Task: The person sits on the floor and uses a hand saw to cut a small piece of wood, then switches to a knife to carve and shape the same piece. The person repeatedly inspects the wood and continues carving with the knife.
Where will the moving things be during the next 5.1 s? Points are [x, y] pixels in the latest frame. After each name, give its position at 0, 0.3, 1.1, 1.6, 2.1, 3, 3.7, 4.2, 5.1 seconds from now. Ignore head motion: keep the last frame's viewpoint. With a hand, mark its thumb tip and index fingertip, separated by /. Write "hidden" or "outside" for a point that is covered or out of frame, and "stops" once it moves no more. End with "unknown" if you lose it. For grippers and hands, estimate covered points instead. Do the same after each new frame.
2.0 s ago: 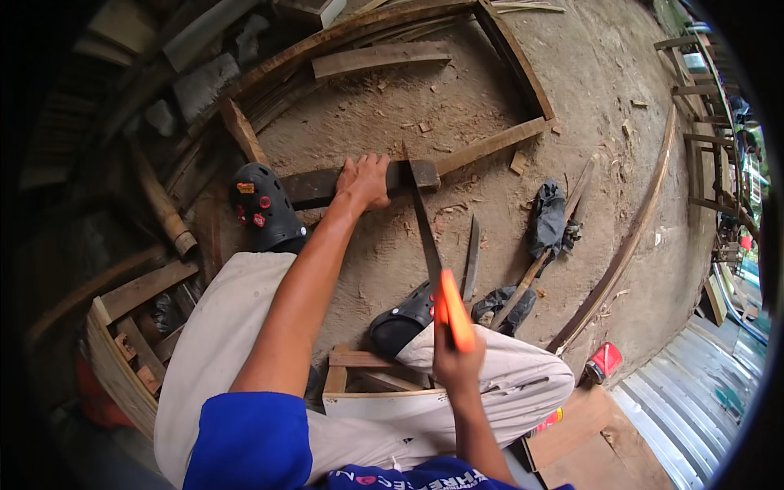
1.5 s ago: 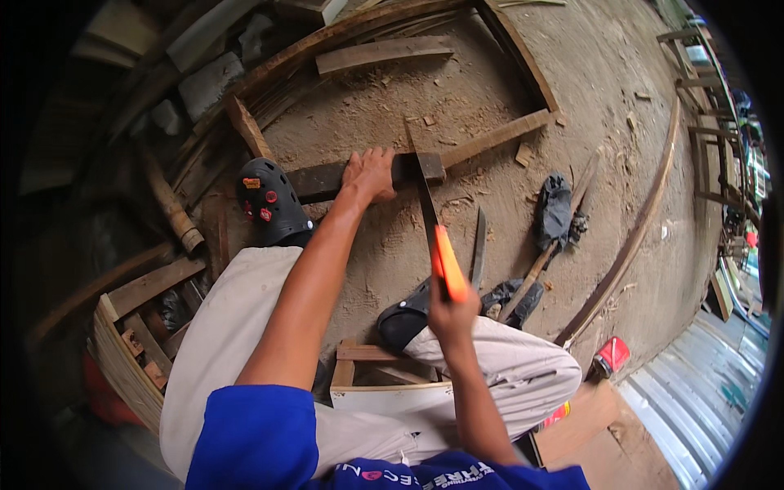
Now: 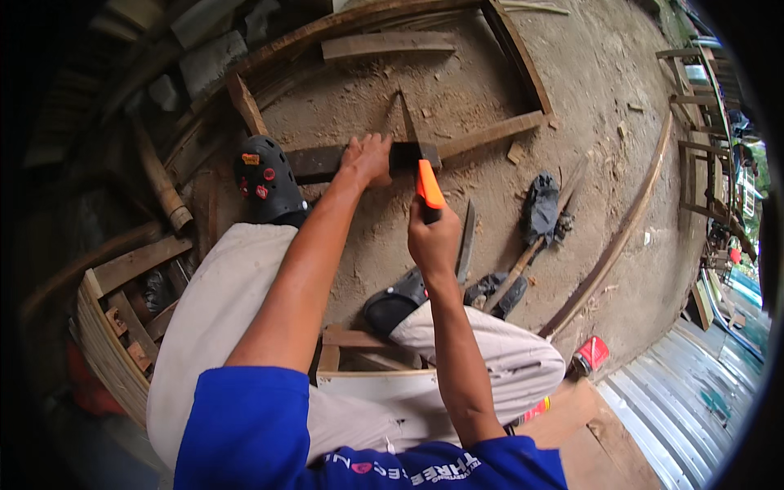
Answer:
hand saw with orange handle: [423, 165] [441, 254] [433, 283] [433, 277] [431, 268] [427, 260] [424, 218] [421, 259] [420, 267]
right hand: [414, 223]/[421, 229] [439, 303]/[441, 291] [431, 335]/[434, 328] [426, 329]/[431, 317] [429, 330]/[431, 320] [424, 311]/[428, 304] [411, 272]/[415, 272] [409, 307]/[416, 301] [411, 321]/[416, 313]

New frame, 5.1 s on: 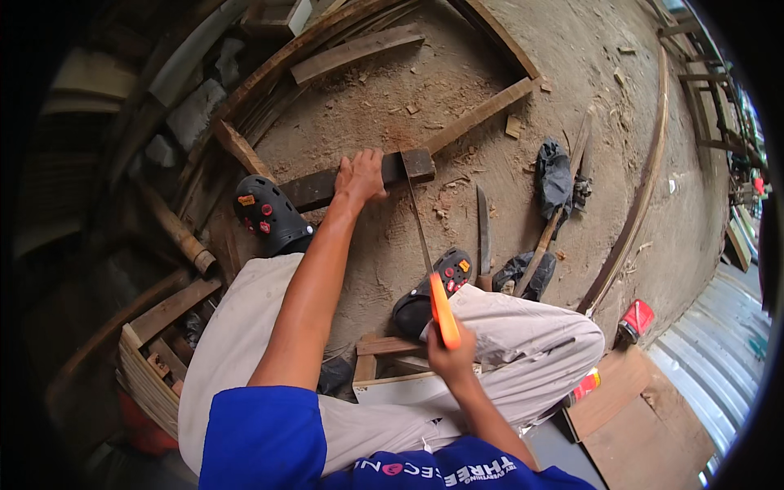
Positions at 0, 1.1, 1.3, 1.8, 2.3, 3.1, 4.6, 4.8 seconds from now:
hand saw with orange handle: [430, 267] [423, 211] [431, 239] [440, 270] [447, 280] [430, 247] [430, 219] [431, 253]
right hand: [429, 322]/[433, 314] [424, 266]/[429, 268] [434, 295]/[435, 288] [442, 326]/[442, 318] [447, 330]/[449, 311] [428, 304]/[432, 299] stops

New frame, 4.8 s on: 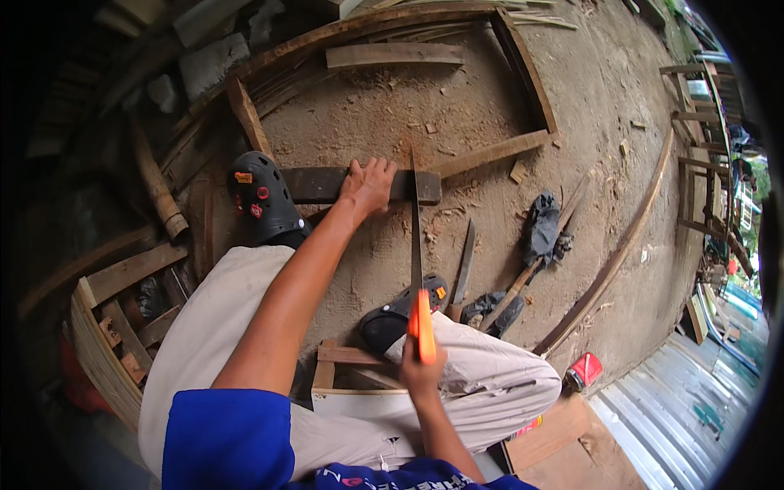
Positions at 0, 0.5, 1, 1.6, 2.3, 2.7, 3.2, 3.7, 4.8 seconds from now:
hand saw with orange handle: [419, 276] [424, 299] [441, 297] [456, 225] [450, 306] [470, 304] [445, 222] [540, 231] [519, 266]
dark wooden block: [345, 185] [345, 187] [338, 183] [349, 175] [348, 176] [348, 176] [347, 175] [446, 145] [440, 282]
left hand: [380, 203]/[389, 170] [380, 203]/[389, 171] [375, 203]/[381, 169] [375, 196]/[377, 164] [378, 198]/[376, 165] [378, 199]/[375, 166] [377, 195]/[374, 163] [445, 177]/[440, 148] [495, 285]/[475, 229]
right hand: [409, 321]/[410, 317] [411, 345]/[417, 332] [404, 329]/[410, 320] [390, 272]/[396, 272] [383, 343]/[393, 335] [396, 335]/[405, 324] [389, 257]/[399, 255] [461, 275]/[471, 276] [471, 282]/[481, 275]

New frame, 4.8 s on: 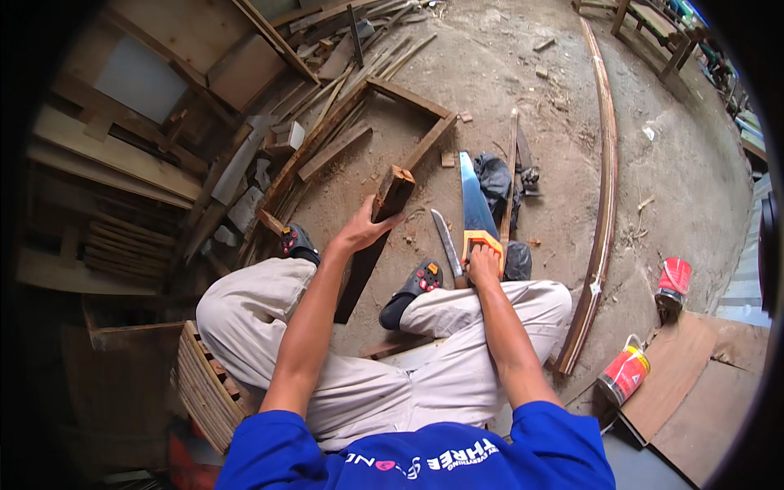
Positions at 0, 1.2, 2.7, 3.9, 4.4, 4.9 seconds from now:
dark wooden block: [372, 239] [384, 218] [296, 223] [265, 228] [268, 243] [308, 212]
long knife with wooden handle: [450, 250] [453, 246] [434, 221] [431, 228] [434, 234] [419, 204]
left hand: [402, 218]/[383, 200] [394, 226]/[372, 216] [276, 191]/[280, 188] [221, 235]/[246, 193] [217, 236]/[259, 188] [310, 206]/[294, 207]
right hand: [471, 258]/[475, 248] [457, 275]/[476, 264] [445, 256]/[455, 254] [442, 260]/[454, 253] [443, 261]/[455, 253] [426, 248]/[438, 241]

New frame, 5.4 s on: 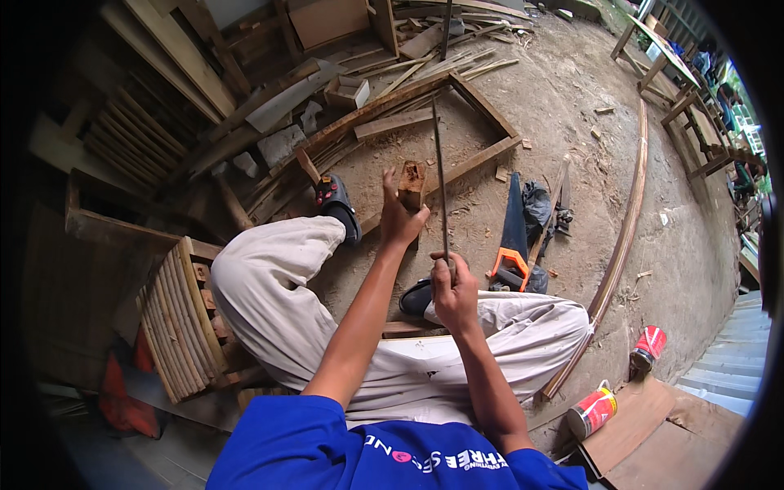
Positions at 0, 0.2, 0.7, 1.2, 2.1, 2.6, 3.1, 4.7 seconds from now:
long knife with wooden handle: [442, 202] [436, 200] [433, 206] [443, 206] [433, 174] [424, 204] stops
left hand: [427, 205]/[397, 177] [436, 211]/[409, 175] [421, 224]/[410, 181] [412, 185]/[410, 170] [397, 184]/[396, 180] [395, 185]/[396, 183] [400, 187]/[400, 185] [404, 187]/[404, 184]
right hand: [440, 261]/[435, 258] [431, 254]/[428, 256] [431, 254]/[427, 261] [435, 257]/[431, 261] [426, 244]/[426, 241] [427, 239]/[422, 254] [422, 249]/[425, 260] [421, 238]/[419, 258]

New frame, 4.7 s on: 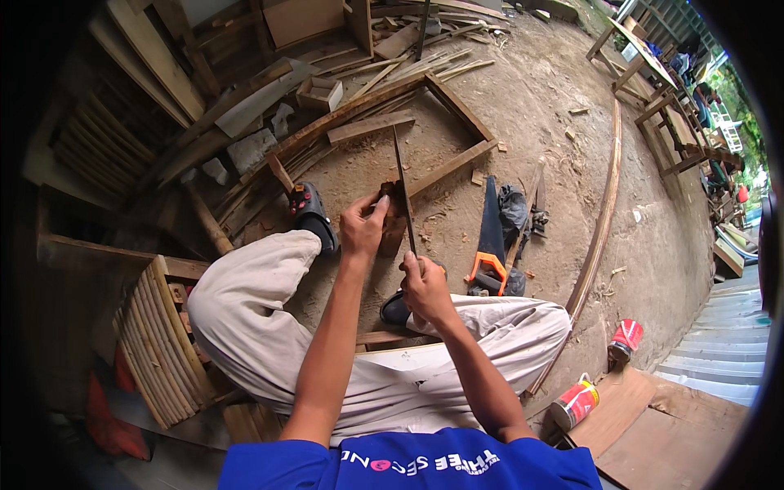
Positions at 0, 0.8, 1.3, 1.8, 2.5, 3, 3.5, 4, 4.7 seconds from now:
long knife with wooden handle: [407, 214] [442, 197] [414, 231] [399, 222] [407, 220] [416, 228] [483, 182] [421, 228] [417, 230]
left hand: [385, 199]/[383, 195] [389, 204]/[384, 199] [376, 199]/[374, 192] [364, 202]/[363, 198] [384, 200]/[384, 197] [391, 204]/[391, 200] [389, 197]/[389, 194] stops
right hand: [404, 252]/[402, 272] [446, 242]/[426, 257] [411, 272]/[409, 280] [398, 281]/[398, 282] [405, 265]/[405, 269] [413, 272]/[404, 280] [438, 274]/[428, 255] [430, 258]/[410, 268] [432, 250]/[407, 269]

